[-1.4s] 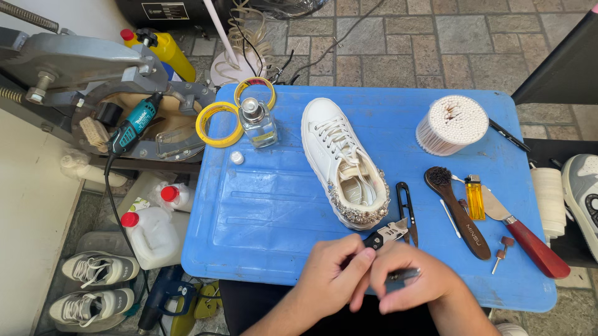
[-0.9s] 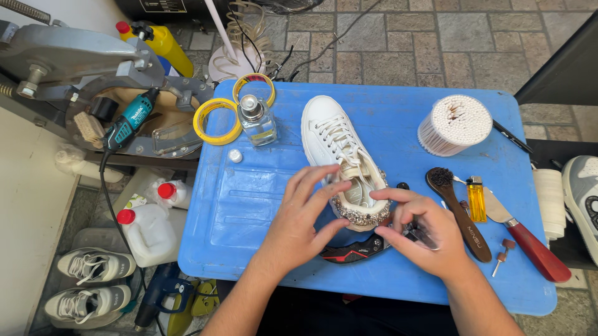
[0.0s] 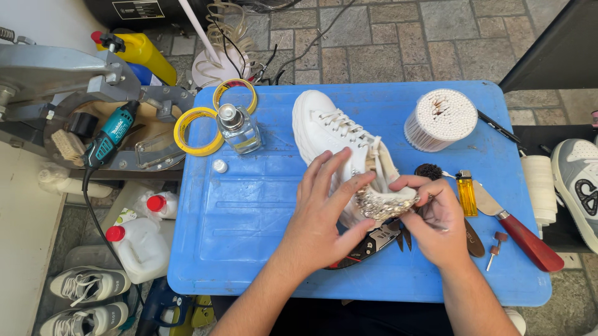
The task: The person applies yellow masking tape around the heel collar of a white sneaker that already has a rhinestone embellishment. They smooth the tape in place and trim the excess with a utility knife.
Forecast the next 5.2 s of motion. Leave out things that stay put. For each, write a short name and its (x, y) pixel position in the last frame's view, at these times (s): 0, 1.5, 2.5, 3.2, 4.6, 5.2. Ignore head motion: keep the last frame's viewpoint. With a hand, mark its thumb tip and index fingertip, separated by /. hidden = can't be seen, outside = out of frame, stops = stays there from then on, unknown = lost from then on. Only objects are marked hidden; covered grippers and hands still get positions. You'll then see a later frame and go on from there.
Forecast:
white rhinestone sneaker: (350, 154) (329, 137) (340, 134) (345, 135) (353, 135) (361, 130)
metal nail clipper: (435, 222) (362, 213) (384, 208) (393, 197) (400, 189) (414, 177)
left hand: (372, 225)/(373, 175) (305, 171)/(290, 143) (333, 193)/(287, 129) (335, 192)/(301, 129) (342, 198)/(334, 142) (352, 194)/(350, 138)
right hand: (401, 212)/(421, 203) (329, 206)/(358, 190) (353, 198)/(381, 184) (372, 189)/(384, 184) (381, 187)/(395, 179) (390, 179)/(405, 170)

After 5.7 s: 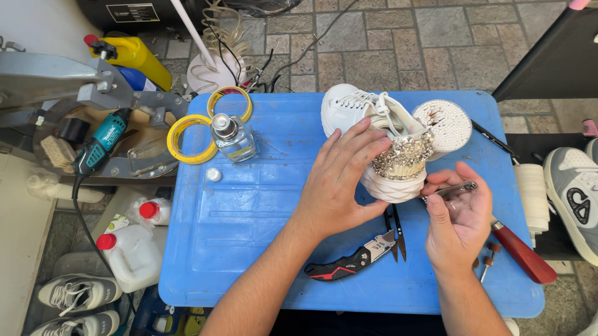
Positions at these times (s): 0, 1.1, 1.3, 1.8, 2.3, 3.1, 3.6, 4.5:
white rhinestone sneaker: (381, 135) (381, 133) (379, 132) (378, 132) (377, 132) (369, 131) (369, 133) (364, 131)
metal nail clipper: (452, 190) (418, 214) (415, 210) (417, 210) (413, 212) (404, 215) (394, 221) (402, 210)
left hand: (386, 202)/(385, 142) (388, 203)/(392, 146) (387, 202)/(394, 145) (385, 204)/(391, 147) (387, 204)/(391, 148) (385, 194)/(383, 147) (386, 195)/(388, 153) (382, 191)/(380, 145)
right hand: (431, 198)/(459, 170) (406, 204)/(416, 194) (407, 206)/(413, 198) (408, 207)/(408, 199) (402, 208)/(406, 198) (393, 204)/(403, 194) (389, 203)/(396, 197) (391, 201)/(397, 193)

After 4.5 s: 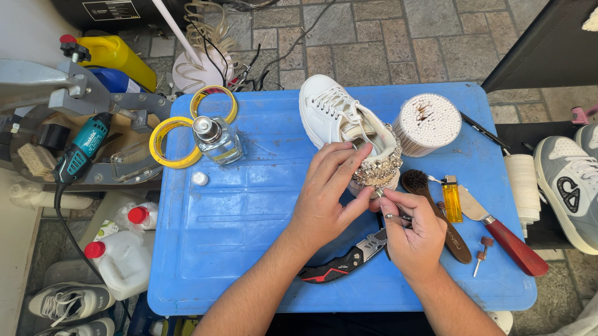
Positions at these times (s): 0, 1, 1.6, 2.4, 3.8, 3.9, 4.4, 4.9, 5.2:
white rhinestone sneaker: (350, 131) (347, 131) (346, 131) (324, 150) (312, 158) (312, 158) (316, 159) (311, 156) (312, 155)
metal nail clipper: (392, 210) (391, 209) (394, 209) (393, 210) (350, 194) (350, 195) (352, 193) (351, 195) (348, 223)
left hand: (371, 193)/(367, 145) (369, 193)/(366, 150) (369, 196)/(370, 154) (324, 219)/(316, 194) (276, 198)/(259, 175) (277, 198)/(260, 175) (283, 199)/(266, 174) (270, 191)/(255, 170) (275, 192)/(259, 171)
right hand: (382, 201)/(388, 193) (380, 201)/(384, 188) (381, 203)/(383, 194) (376, 203)/(377, 189) (326, 198)/(330, 165) (325, 199)/(330, 166) (327, 200)/(336, 160) (326, 204)/(332, 164) (323, 217)/(314, 182)

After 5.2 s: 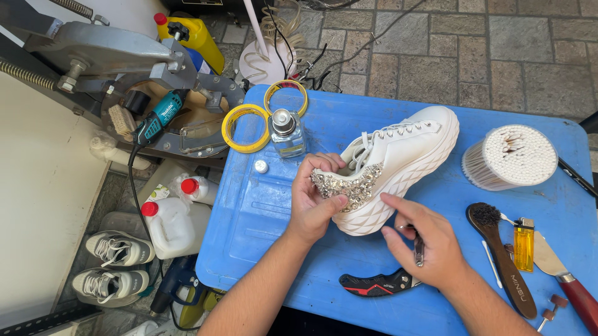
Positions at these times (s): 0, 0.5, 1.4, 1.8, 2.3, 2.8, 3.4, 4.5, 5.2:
white rhinestone sneaker: (391, 168) (387, 164) (382, 170) (385, 170) (368, 173) (370, 181) (331, 192) (344, 208) (344, 208)
metal nail clipper: (419, 246) (456, 246) (445, 203) (434, 198) (424, 193) (434, 195) stops
black and red utility knife: (385, 283) (385, 283) (385, 283) (385, 283) (385, 283) (385, 283) (411, 266) (421, 140) (421, 140)
thicker yellow tape roll: (247, 128) (247, 128) (247, 128) (247, 128) (247, 128) (247, 128) (247, 128) (247, 128) (210, 171)
left hand: (345, 199)/(330, 174) (367, 224)/(358, 201) (394, 241)/(337, 180) (394, 233)/(345, 177) (346, 215)/(316, 171) (310, 213)/(321, 188) (319, 244)/(280, 191) (241, 229)/(218, 199) (210, 204)/(207, 195)
right hand: (386, 232)/(386, 196) (427, 223)/(419, 212) (422, 205)/(433, 180) (429, 203)/(435, 171) (430, 203)/(428, 194) (399, 239)/(421, 236) (432, 292)/(413, 265) (409, 213)/(408, 199) (421, 207)/(421, 192)

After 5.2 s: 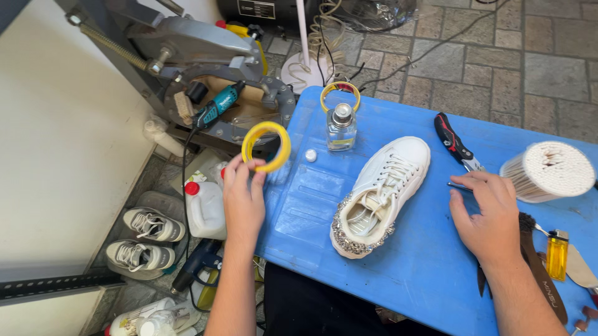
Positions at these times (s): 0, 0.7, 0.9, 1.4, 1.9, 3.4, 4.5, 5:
thicker yellow tape roll: (266, 147) (301, 118) (302, 117) (302, 123) stops
thinner yellow tape roll: (340, 98) (340, 98) (348, 102) (440, 152) (469, 200) (467, 239) (461, 212) (462, 223)
left hand: (262, 175)/(261, 167) (300, 141)/(297, 129) (297, 137)/(286, 117) (317, 201)/(324, 182) (390, 243)/(375, 207) (481, 259)/(472, 224) (468, 265)/(460, 234) (454, 243)/(440, 233)
right hand: (453, 193)/(455, 179) (361, 128)/(341, 108) (358, 129)/(352, 116) (456, 164)/(448, 152) (513, 221)/(486, 193) (467, 264)/(452, 247) (482, 226)/(462, 194) (472, 234)/(466, 208)

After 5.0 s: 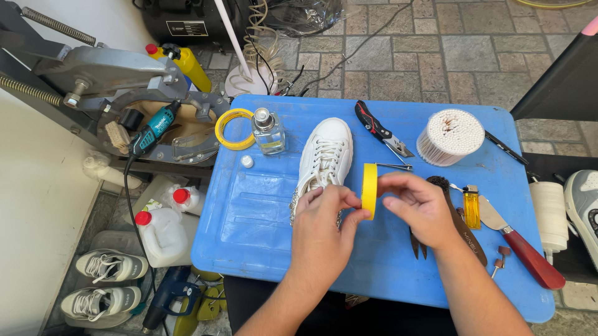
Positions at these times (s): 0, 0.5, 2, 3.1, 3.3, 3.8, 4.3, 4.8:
thinner yellow tape roll: (369, 191) (376, 191) (414, 204) (350, 218) (348, 213) (350, 211) stops
left hand: (364, 210)/(350, 203) (358, 211)/(347, 200) (399, 220)/(398, 208) (294, 207)/(288, 199) (288, 209)/(281, 203) (288, 212)/(282, 204) (285, 217)/(282, 206) (284, 219)/(282, 210)
right hand: (385, 200)/(379, 179) (387, 212)/(381, 196) (406, 231)/(406, 203) (356, 242)/(364, 240) (359, 229)/(372, 220) (367, 214)/(353, 193) (364, 200)/(350, 184) (362, 197)/(346, 180)

